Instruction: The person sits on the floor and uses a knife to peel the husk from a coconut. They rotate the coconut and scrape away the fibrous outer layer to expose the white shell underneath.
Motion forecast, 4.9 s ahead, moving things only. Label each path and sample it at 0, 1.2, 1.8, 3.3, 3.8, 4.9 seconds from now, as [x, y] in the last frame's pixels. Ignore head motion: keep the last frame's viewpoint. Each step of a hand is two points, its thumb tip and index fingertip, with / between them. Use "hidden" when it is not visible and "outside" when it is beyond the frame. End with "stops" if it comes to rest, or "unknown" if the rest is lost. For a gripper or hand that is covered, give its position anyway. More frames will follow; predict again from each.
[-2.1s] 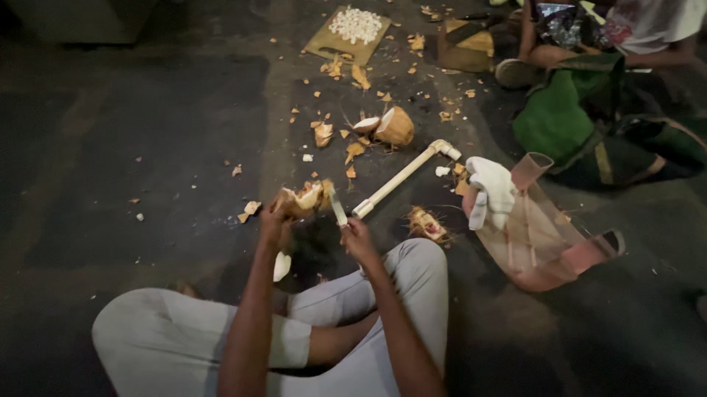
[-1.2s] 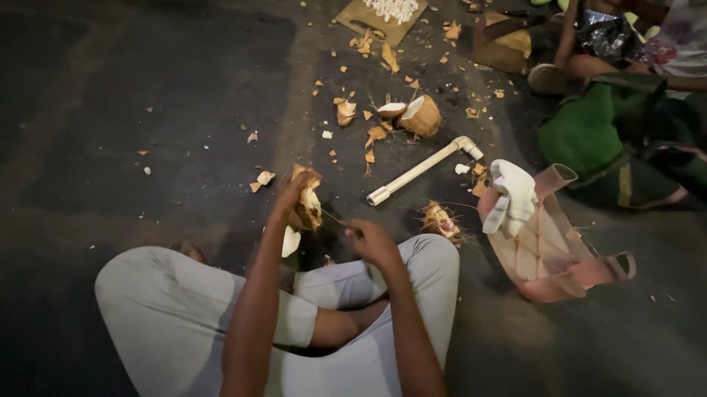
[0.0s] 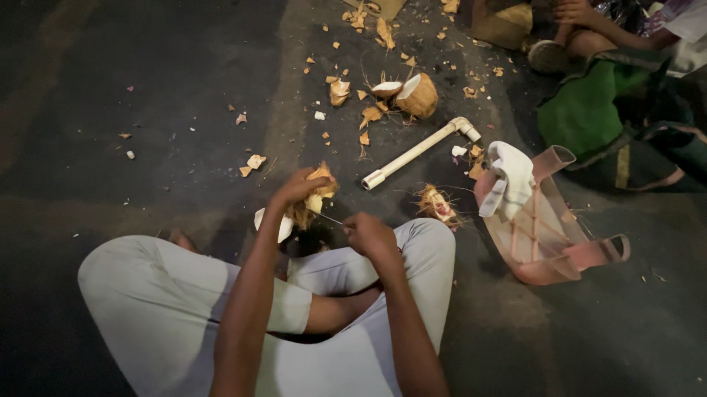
broken coconut piece with husk: [315, 193] [320, 195] [306, 189] [297, 187] [306, 198] [308, 187]
left hand: [330, 180]/[325, 182] [334, 187]/[329, 182] [308, 168]/[306, 167] [291, 167]/[287, 165] [307, 181]/[313, 181] [308, 170]/[303, 168]
right hand: [349, 233]/[344, 227] [347, 232]/[342, 227] [340, 236]/[340, 235] [334, 233]/[333, 227] [333, 240]/[331, 232] [335, 231]/[336, 222]

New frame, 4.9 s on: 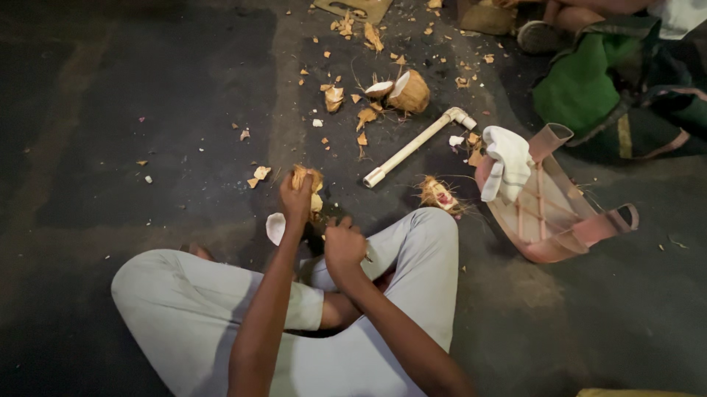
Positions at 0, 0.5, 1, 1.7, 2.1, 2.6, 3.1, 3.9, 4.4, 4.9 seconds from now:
broken coconut piece with husk: [309, 192] [327, 203] [303, 196] [300, 196] [296, 194] [298, 193] [327, 197] [332, 194] [333, 188] [311, 159]
yellow-handled knife: [327, 226] [338, 237] [324, 233] [323, 227] [322, 226] [322, 230] [331, 231] [335, 219] [339, 220] [356, 204]
left hand: [308, 175]/[303, 175] [334, 197]/[325, 184] [300, 178]/[301, 179] [292, 173]/[292, 176] [284, 175]/[286, 176] [290, 173]/[293, 179] [317, 191]/[319, 184] [317, 174]/[317, 178] [321, 176]/[319, 171] [267, 157]/[286, 147]
right hand: [337, 231]/[337, 222] [347, 248]/[343, 243] [332, 244]/[330, 233] [324, 252]/[330, 232] [330, 243]/[330, 233] [329, 246]/[328, 246] [333, 233]/[327, 234] [342, 226]/[336, 230] [340, 220]/[333, 226] [364, 200]/[346, 193]

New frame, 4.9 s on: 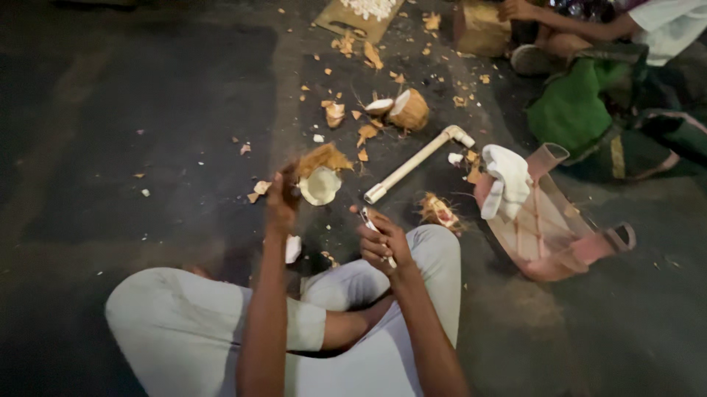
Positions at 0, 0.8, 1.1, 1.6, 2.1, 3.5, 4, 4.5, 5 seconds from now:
broken coconut piece with husk: [320, 175] [313, 193] [313, 215] [313, 220] [316, 223] [305, 225] [315, 232] [315, 231] [322, 229]
yellow-handled knife: [368, 221] [338, 236] [336, 253] [338, 256] [340, 263] [332, 253] [357, 253] [357, 247] [351, 245]
left hand: [278, 173]/[295, 163] [305, 183]/[299, 176] [320, 190]/[319, 191] [306, 186]/[301, 198] [313, 196]/[315, 197] [280, 202]/[286, 203] [305, 209]/[311, 209] [307, 204]/[310, 205] [320, 205]/[324, 208]
right hand: [376, 217]/[359, 209] [344, 244]/[341, 252] [342, 257]/[350, 267] [343, 262]/[357, 269] [346, 267]/[360, 271] [335, 270]/[341, 275] [364, 262]/[375, 268] [363, 260]/[373, 263] [369, 261]/[368, 259]

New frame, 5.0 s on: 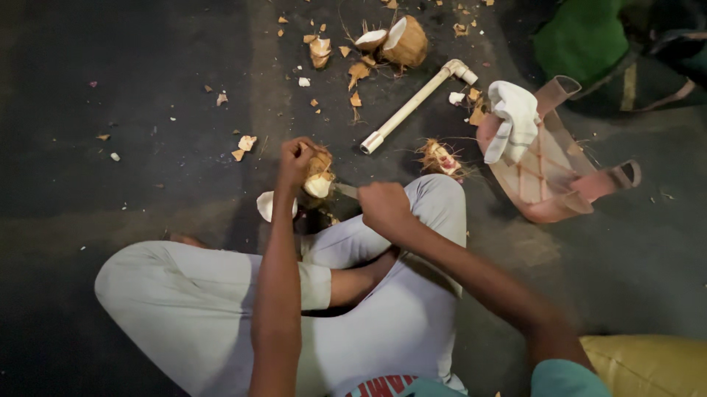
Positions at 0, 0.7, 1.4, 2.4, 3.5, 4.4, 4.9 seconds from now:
broken coconut piece with husk: [317, 175] [310, 173] [315, 172] [311, 174] [315, 170] [321, 169] [320, 161]
yellow-handled knife: [351, 192] [352, 187] [349, 185] [344, 192] [354, 201] [345, 199] [341, 213]
left hand: [312, 148]/[317, 151] [298, 141]/[301, 143] [314, 145]/[315, 148] [298, 146]/[301, 149] [295, 139]/[295, 148] [297, 140]/[314, 141] [287, 143]/[305, 141]
right hand: [371, 208]/[370, 206] [364, 199]/[370, 199] [359, 197]/[369, 197] [350, 203]/[359, 210] [362, 206]/[365, 209] [357, 198]/[355, 213] [341, 212]/[338, 227]

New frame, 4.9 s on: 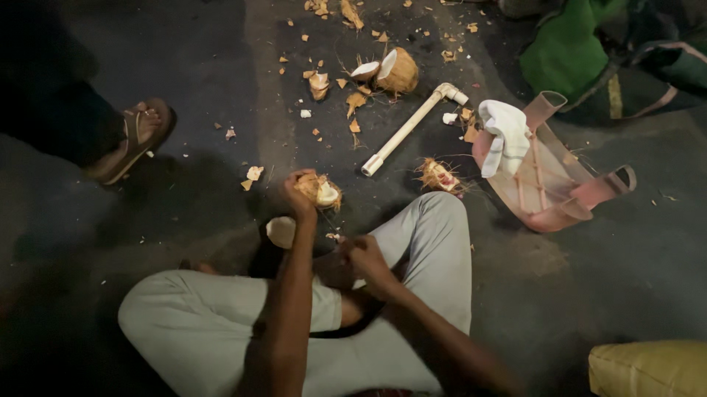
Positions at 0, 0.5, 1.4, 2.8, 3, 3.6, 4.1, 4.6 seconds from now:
yellow-handled knife: [344, 241] [343, 241] [349, 235] [350, 232] [349, 228] [357, 229] [351, 232] [344, 231]
left hand: [290, 178]/[306, 174] [290, 176]/[303, 170] [301, 172]/[314, 175] [308, 172]/[320, 178] [306, 172]/[317, 173] [320, 174]/[327, 178] [336, 189]/[331, 189] [286, 167]/[294, 168]
right hand: [343, 240]/[341, 255] [342, 231]/[339, 246] [361, 241]/[351, 255] [364, 232]/[351, 246] [359, 230]/[347, 244] [368, 233]/[355, 247] [364, 233]/[352, 247] [358, 234]/[345, 249]

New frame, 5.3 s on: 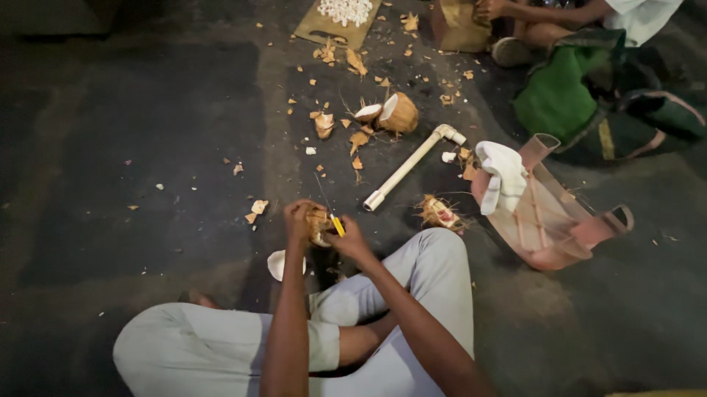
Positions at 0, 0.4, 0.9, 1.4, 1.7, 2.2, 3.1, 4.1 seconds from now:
broken coconut piece with husk: [317, 226] [317, 227] [321, 226] [325, 225] [335, 229] [339, 232] [328, 227] [318, 228]
yellow-handled knife: [333, 214] [337, 213] [337, 216] [360, 200] [491, 212] [442, 203] [400, 195] [386, 221]
left hand: [305, 203]/[313, 205] [303, 205]/[311, 206] [319, 209]/[318, 205] [314, 201]/[317, 201] [326, 211]/[329, 203] [323, 206]/[331, 205] [308, 201]/[310, 204] [289, 205]/[297, 202]
right hand: [322, 233]/[330, 224] [326, 228]/[341, 220] [326, 234]/[337, 222] [342, 212]/[353, 211] [457, 250]/[452, 239] unknown

